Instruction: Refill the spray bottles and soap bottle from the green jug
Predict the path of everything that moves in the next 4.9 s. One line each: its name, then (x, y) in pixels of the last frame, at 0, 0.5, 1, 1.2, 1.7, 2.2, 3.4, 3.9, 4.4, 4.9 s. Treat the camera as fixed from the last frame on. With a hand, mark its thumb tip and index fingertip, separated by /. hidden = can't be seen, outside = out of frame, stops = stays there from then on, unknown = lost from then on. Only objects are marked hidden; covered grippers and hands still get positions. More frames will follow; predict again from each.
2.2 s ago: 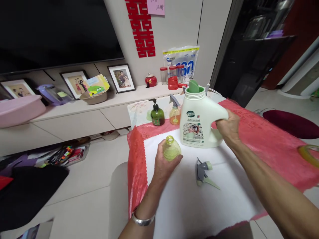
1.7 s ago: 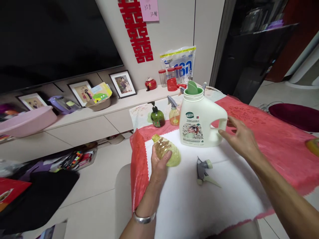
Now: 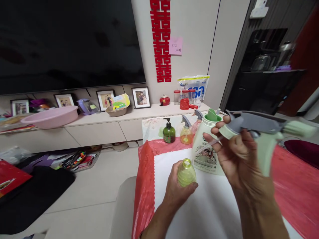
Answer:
yellow ribbed spray bottle: (186, 173) (187, 174) (187, 174) (186, 174) (187, 175) (183, 179) (187, 186) (186, 183) stops
grey and pale green trigger spray head: (257, 129) (232, 141) (200, 148) (192, 156) (196, 159) (189, 165) (186, 165) (187, 164) (186, 165) (184, 163)
left hand: (198, 184)/(186, 162) (198, 184)/(186, 163) (197, 186)/(187, 163) (195, 186)/(187, 163) (198, 184)/(188, 162) (186, 189)/(182, 161) (185, 168)/(186, 160) (195, 170)/(187, 160) (198, 173)/(187, 157) (194, 170)/(186, 158)
right hand: (232, 133)/(228, 121) (212, 144)/(216, 128) (193, 155)/(193, 142) (189, 161)/(187, 148) (190, 165)/(186, 156) (188, 168)/(183, 160) (184, 173)/(180, 167) (182, 182)/(185, 170) (179, 181)/(182, 158) (180, 181)/(183, 163)

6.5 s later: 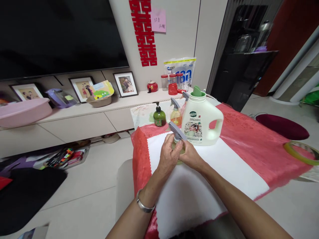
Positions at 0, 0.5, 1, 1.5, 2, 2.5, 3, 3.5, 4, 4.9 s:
left hand: (180, 141)/(182, 139) (180, 142)/(178, 136) (181, 142)/(177, 134) (183, 141)/(178, 136) (184, 144)/(178, 135) (179, 142)/(175, 135) (180, 141)/(179, 136) (182, 141)/(176, 137) (183, 142)/(175, 136) (178, 142)/(177, 137)

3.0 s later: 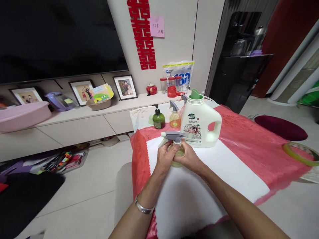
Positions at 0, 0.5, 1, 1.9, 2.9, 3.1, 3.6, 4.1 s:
yellow ribbed spray bottle: (177, 157) (178, 156) (178, 155) (178, 155) (185, 150) (182, 149) (178, 149) (189, 155)
grey and pale green trigger spray head: (173, 137) (174, 136) (174, 135) (176, 135) (194, 117) (189, 117) (190, 129) (204, 136)
left hand: (179, 144)/(179, 139) (182, 144)/(175, 139) (182, 144)/(174, 138) (178, 145)/(177, 139) (173, 155)/(189, 149) (175, 158)/(183, 145) (182, 167)/(178, 142) (193, 178)/(185, 150)
right hand: (173, 156)/(172, 143) (174, 155)/(172, 142) (174, 155)/(172, 146) (173, 155)/(174, 147) (188, 152)/(181, 130) (190, 148)/(184, 130) (191, 152)/(191, 136) (188, 162)/(197, 142)

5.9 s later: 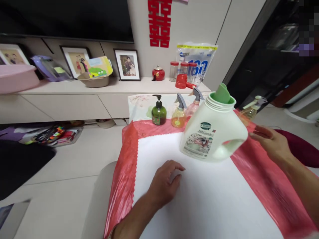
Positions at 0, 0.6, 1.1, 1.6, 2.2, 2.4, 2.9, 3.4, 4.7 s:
left hand: (179, 178)/(185, 172) (196, 207)/(191, 173) (197, 226)/(190, 181) outside/(190, 202) outside/(181, 209) outside/(182, 208) outside/(177, 213) outside/(176, 213) outside/(177, 208)
right hand: (249, 132)/(253, 127) (207, 214)/(208, 188) (208, 216)/(205, 190) (208, 224)/(203, 197) (198, 233)/(192, 203) (195, 221)/(188, 194) (183, 204)/(179, 179) (162, 177)/(161, 156) (179, 188)/(177, 166)

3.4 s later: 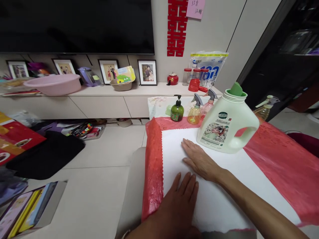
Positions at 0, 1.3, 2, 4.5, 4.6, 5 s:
dark green soap bottle: (177, 112) (177, 112) (177, 112) (194, 154) (194, 155) (193, 157)
black soap pump head: (178, 100) (178, 100) (178, 100) (178, 100) (178, 100) (196, 142)
left hand: outside/(199, 185) (200, 233)/(198, 185) (196, 227)/(198, 185) (195, 156)/(196, 144) (195, 159)/(194, 142) (196, 157)/(192, 142)
right hand: (185, 159)/(182, 144) (199, 170)/(196, 153) (237, 170)/(238, 157) unknown

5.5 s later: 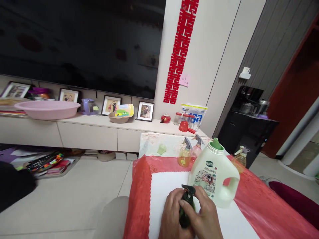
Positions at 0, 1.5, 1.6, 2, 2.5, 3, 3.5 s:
black soap pump head: (188, 192) (190, 192) (191, 191) (203, 160) (166, 175) (165, 178) (165, 178)
left hand: (189, 212)/(185, 190) (190, 216)/(186, 191) (191, 217)/(186, 191) (195, 226)/(186, 192) (197, 226)/(187, 192) (195, 226)/(187, 193) (190, 221)/(186, 191)
right hand: (184, 198)/(185, 191) (187, 198)/(191, 177) (188, 197)/(191, 177) (195, 170)/(197, 155) (164, 180)/(167, 177) (172, 173)/(169, 168) (240, 183)/(241, 172)

